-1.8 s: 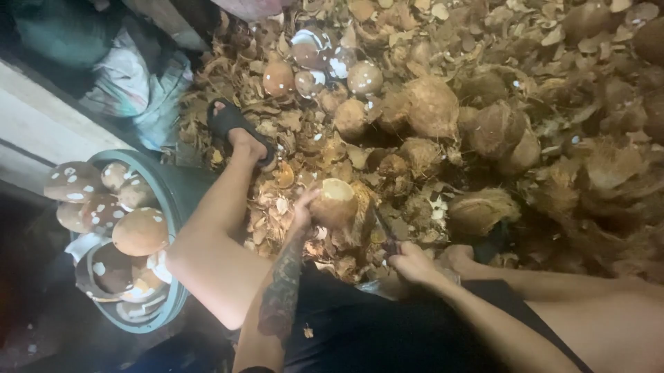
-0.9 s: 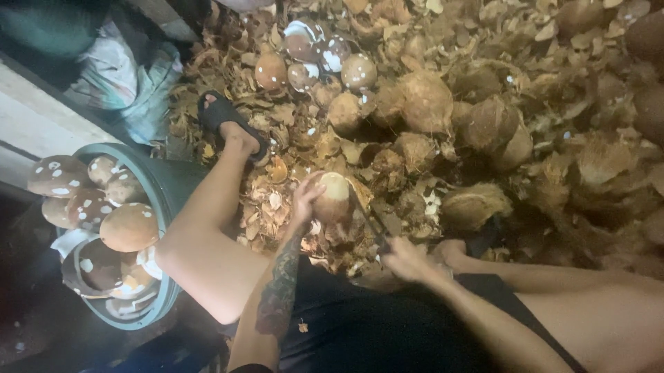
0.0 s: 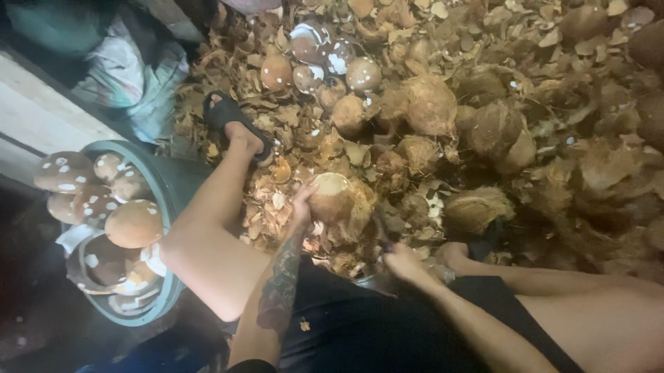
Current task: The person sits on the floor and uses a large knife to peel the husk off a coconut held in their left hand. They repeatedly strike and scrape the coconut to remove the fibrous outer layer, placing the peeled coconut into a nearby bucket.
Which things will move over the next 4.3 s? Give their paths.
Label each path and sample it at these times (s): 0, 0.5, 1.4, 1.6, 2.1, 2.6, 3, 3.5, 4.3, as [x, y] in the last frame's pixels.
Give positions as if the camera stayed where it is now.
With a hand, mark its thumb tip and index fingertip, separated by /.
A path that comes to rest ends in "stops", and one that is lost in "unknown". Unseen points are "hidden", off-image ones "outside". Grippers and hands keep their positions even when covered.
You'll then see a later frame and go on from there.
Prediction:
large curved knife: [380, 230] [442, 189] [468, 285] [362, 224] [376, 206] [374, 237] [381, 205] [483, 249] [385, 209]
right hand: [382, 262]/[382, 264] [398, 263]/[407, 272] [412, 262]/[415, 272] [369, 274]/[370, 272] [362, 211]/[366, 213] [366, 260]/[369, 232] [383, 258]/[385, 257] [383, 287]/[403, 283] [370, 233]/[374, 230]

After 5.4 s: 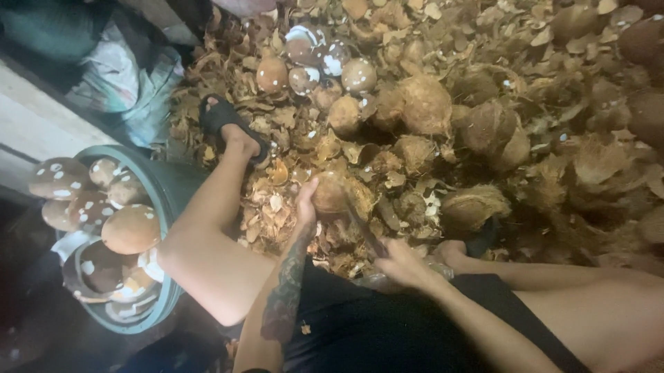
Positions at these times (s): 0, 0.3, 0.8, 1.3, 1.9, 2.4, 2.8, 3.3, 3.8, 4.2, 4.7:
large curved knife: [362, 225] [369, 212] [394, 233] [376, 233] [375, 234] [377, 250] [365, 224] [465, 188] [370, 239] [410, 194] [362, 223]
left hand: [319, 177]/[322, 179] [316, 179]/[319, 176] [322, 181]/[324, 177] [322, 180]/[319, 177] [316, 180]/[319, 175] [313, 183]/[313, 181] [310, 179]/[312, 179] [319, 182]/[306, 178] [318, 179]/[318, 178] [317, 181]/[316, 184] [306, 175]/[318, 183]
right hand: [376, 269]/[377, 263] [373, 267]/[377, 246] [386, 263]/[385, 263] [372, 268]/[378, 266] [372, 272]/[375, 269] [370, 269]/[376, 267] [364, 244]/[364, 260] [427, 257]/[410, 260] [362, 257]/[357, 261] [387, 238]/[393, 240] [367, 256]/[379, 263]

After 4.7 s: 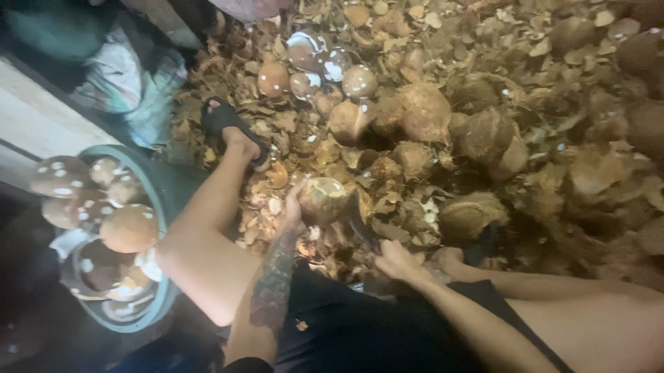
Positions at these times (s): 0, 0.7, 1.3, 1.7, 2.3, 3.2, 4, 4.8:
partly shelled coconut: [324, 200] [327, 203] [331, 204] [327, 205] [328, 202] [323, 204] [345, 195] [333, 192]
large curved knife: [362, 226] [378, 235] [364, 228] [386, 218] [382, 241] [360, 234] [380, 219] [503, 246]
left hand: [307, 177]/[319, 185] [316, 184]/[318, 188] [323, 185]/[321, 190] [312, 192]/[315, 192] [313, 187]/[313, 182] [305, 196]/[311, 184] [336, 183]/[340, 176] [325, 181]/[313, 177]
right hand: [366, 259]/[378, 267] [369, 262]/[373, 271] [377, 268]/[380, 269] [373, 235]/[379, 236] [372, 272]/[379, 267] [363, 278]/[362, 272] [381, 266]/[386, 260] [407, 268]/[408, 275]

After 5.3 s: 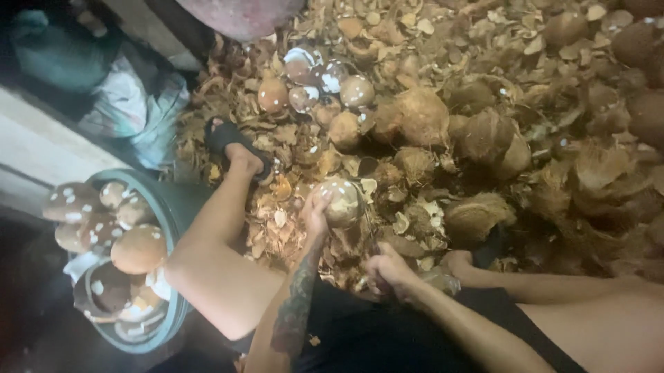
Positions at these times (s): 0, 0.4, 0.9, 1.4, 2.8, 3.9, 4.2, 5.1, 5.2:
partly shelled coconut: [338, 202] [330, 202] [333, 200] [334, 199] [325, 207] [334, 202] [333, 202] [328, 208] [326, 207]
large curved knife: [371, 249] [421, 189] [360, 223] [438, 210] [390, 228] [406, 189] [382, 244] [381, 233] [374, 218]
left hand: [337, 189]/[325, 181] [317, 194]/[315, 190] [319, 191]/[319, 185] [323, 195]/[322, 185] [316, 196]/[317, 192] [335, 199]/[321, 181] [331, 199]/[320, 181] [320, 189]/[321, 184] [321, 190]/[322, 185]
right hand: [358, 266]/[362, 261] [392, 242]/[400, 235] [370, 270]/[367, 269] [394, 300]/[404, 295] [389, 265]/[386, 265] [395, 255]/[395, 252] [386, 263]/[380, 248] [378, 263]/[378, 265] [375, 264]/[379, 270]

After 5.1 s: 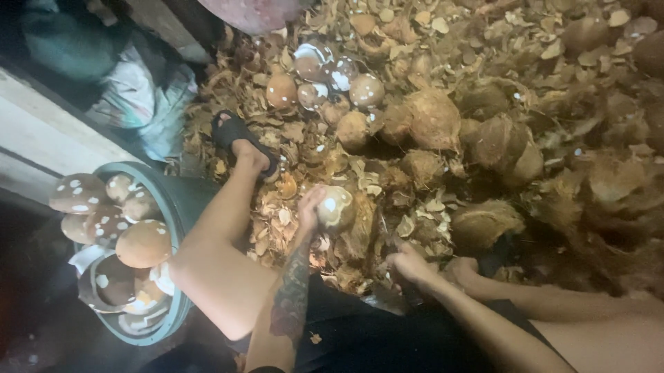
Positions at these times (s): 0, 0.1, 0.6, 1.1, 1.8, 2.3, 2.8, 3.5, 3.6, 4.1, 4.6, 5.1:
large curved knife: [387, 236] [381, 221] [378, 243] [364, 235] [380, 236] [420, 201] [392, 243] [394, 252] [388, 234] [378, 238] [399, 213] [389, 249]
left hand: [327, 189]/[327, 184] [328, 190]/[329, 185] [325, 190]/[328, 186] [333, 193]/[333, 182] [334, 194]/[340, 182] [333, 189]/[330, 190] [343, 190]/[339, 183] [331, 192]/[331, 184] [336, 194]/[331, 186] [341, 197]/[335, 189] [323, 197]/[326, 186] [325, 192]/[325, 184]
right hand: [382, 266]/[382, 269] [380, 267]/[383, 274] [371, 275]/[375, 268] [385, 275]/[380, 256] [390, 270]/[391, 270] [402, 259]/[405, 260] [391, 273]/[394, 266] [373, 274]/[379, 267] [375, 274]/[379, 272] [383, 272]/[383, 273] [380, 236]/[389, 237] [374, 272]/[377, 268]

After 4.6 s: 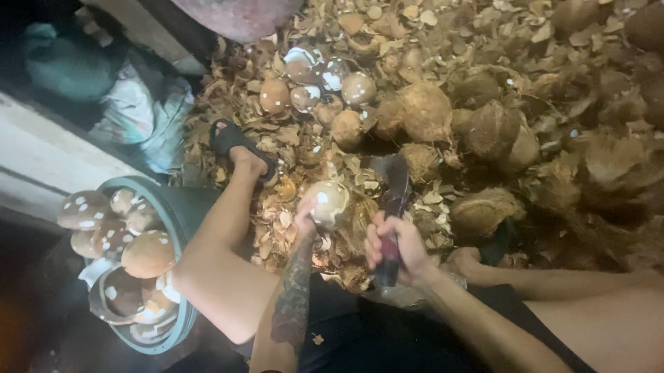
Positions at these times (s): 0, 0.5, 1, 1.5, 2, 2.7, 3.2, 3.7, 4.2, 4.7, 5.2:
large curved knife: [394, 205] [391, 242] [394, 189] [403, 226] [379, 239] [482, 264] [373, 228] [518, 209] [384, 224] [573, 286] [360, 240]
right hand: [377, 229]/[386, 230] [376, 266]/[380, 262] [387, 263]/[387, 256] [399, 254]/[398, 253] [378, 272]/[381, 272] [401, 285]/[404, 280] [369, 248]/[368, 247] [404, 265]/[410, 268] [374, 264]/[380, 260] [393, 276]/[396, 275] [364, 281]/[359, 269]

